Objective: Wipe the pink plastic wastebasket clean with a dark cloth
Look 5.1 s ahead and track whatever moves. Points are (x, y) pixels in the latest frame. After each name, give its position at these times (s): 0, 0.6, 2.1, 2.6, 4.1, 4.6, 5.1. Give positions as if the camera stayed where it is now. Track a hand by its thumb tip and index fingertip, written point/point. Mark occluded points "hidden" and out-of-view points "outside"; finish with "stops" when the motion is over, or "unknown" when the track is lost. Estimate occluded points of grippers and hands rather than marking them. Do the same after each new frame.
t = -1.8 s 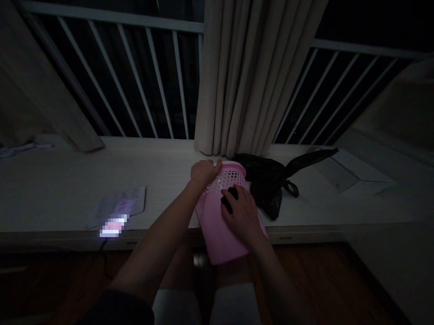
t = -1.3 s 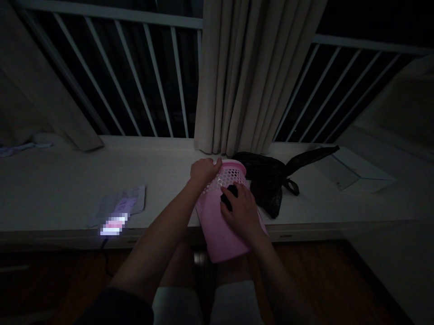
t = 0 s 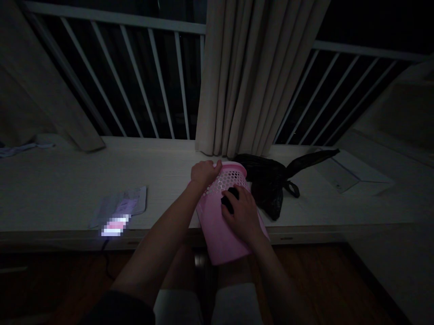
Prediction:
pink plastic wastebasket: (226, 212) (226, 213) (214, 218) (207, 226) (205, 231) stops
dark cloth: (230, 199) (244, 196) (214, 210) (208, 220) (213, 225) (214, 224) (217, 223)
left hand: (220, 161)/(211, 169) (223, 161)/(214, 168) (187, 171)/(190, 182) (186, 173)/(186, 186) (195, 174)/(192, 183) (197, 173)/(194, 181) (204, 173)/(202, 177)
right hand: (225, 205)/(223, 193) (237, 197)/(243, 188) (210, 213)/(214, 200) (203, 227)/(209, 207) (206, 232)/(211, 213) (208, 231)/(213, 213) (211, 229)/(215, 210)

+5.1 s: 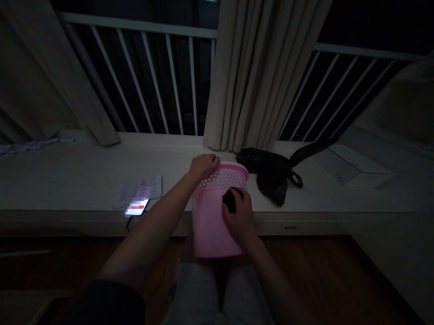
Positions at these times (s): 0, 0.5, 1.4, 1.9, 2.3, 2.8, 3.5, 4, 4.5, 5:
pink plastic wastebasket: (220, 209) (220, 209) (215, 206) (221, 214) (220, 213) (221, 200) (219, 190) (220, 192) stops
dark cloth: (231, 200) (233, 198) (244, 189) (249, 177) hidden hidden (256, 172) (222, 182) (230, 181) (216, 181)
left hand: (218, 158)/(214, 164) (229, 160)/(216, 168) (182, 182)/(182, 171) (189, 180)/(193, 171) (186, 181)/(192, 172) (193, 172)/(194, 170) (196, 156)/(196, 147) (227, 149)/(220, 155) (218, 147)/(212, 154) (217, 147)/(212, 154)
right hand: (226, 205)/(229, 189) (228, 202)/(232, 187) (239, 191)/(243, 180) (246, 179)/(242, 171) (248, 178)/(244, 173) (246, 170)/(243, 170) (256, 166)/(259, 162) (218, 189)/(218, 177) (228, 187)/(229, 177) (215, 190)/(213, 178)

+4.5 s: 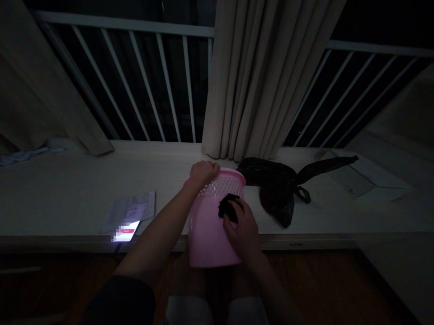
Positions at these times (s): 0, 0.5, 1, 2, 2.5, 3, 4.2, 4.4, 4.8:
dark cloth: (229, 207) (213, 208) (215, 211) (221, 207) (234, 208) (226, 212) (216, 220) (217, 219) (226, 216)
left hand: (216, 164)/(210, 169) (215, 163)/(210, 169) (212, 166)/(208, 172) (216, 165)/(211, 171) (212, 166)/(207, 172) (208, 169)/(204, 173) (201, 170)/(199, 174) stops
right hand: (226, 216)/(227, 202) (212, 220)/(209, 205) (215, 226)/(212, 210) (218, 211)/(216, 207) (233, 215)/(229, 205) (224, 221)/(217, 212) (214, 229)/(207, 223) (215, 226)/(209, 222) (224, 219)/(220, 214)

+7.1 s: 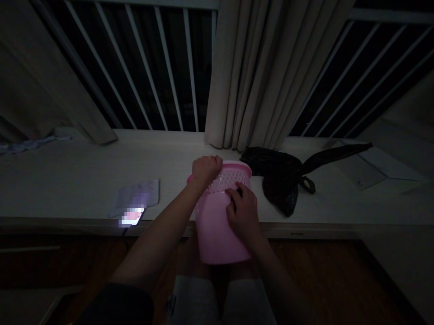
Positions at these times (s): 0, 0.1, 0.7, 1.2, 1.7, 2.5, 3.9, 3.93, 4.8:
dark cloth: (235, 196) (236, 196) (237, 191) (246, 208) (227, 211) (227, 209) stops
printed white paper: (136, 196) (136, 196) (136, 196) (136, 196) (136, 196) (136, 196) (137, 196) (137, 196) (109, 186)
right hand: (232, 204)/(226, 192) (233, 204)/(227, 192) (235, 200)/(229, 192) (236, 207)/(244, 198) (221, 218)/(222, 203) (227, 207)/(222, 202) (217, 211)/(221, 202) (217, 211)/(221, 202) (219, 209)/(224, 199)

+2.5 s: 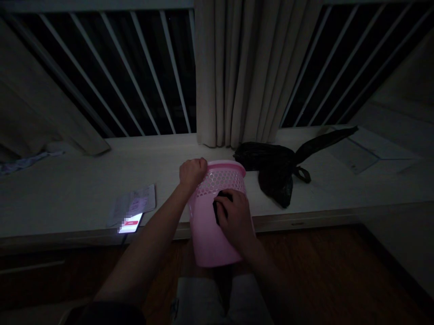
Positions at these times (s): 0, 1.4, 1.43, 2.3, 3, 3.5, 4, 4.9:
pink plastic wastebasket: (218, 213) (215, 215) (215, 216) (214, 214) (215, 214) (215, 213) (216, 216) (208, 216)
printed white paper: (133, 202) (132, 203) (133, 202) (103, 196) (134, 203) stops
left hand: (202, 161)/(199, 166) (120, 215)/(119, 216) (116, 220)/(114, 223) (82, 216)/(84, 217) (101, 213)/(103, 211) (219, 157)/(214, 152) (235, 159)/(219, 161) (218, 159)/(206, 165)
right hand: (220, 204)/(215, 199) (211, 209)/(215, 199) (211, 209)/(214, 200) (212, 206)/(218, 196) (215, 205)/(218, 196) (219, 204)/(221, 194) (210, 209)/(210, 198) (221, 204)/(223, 196)

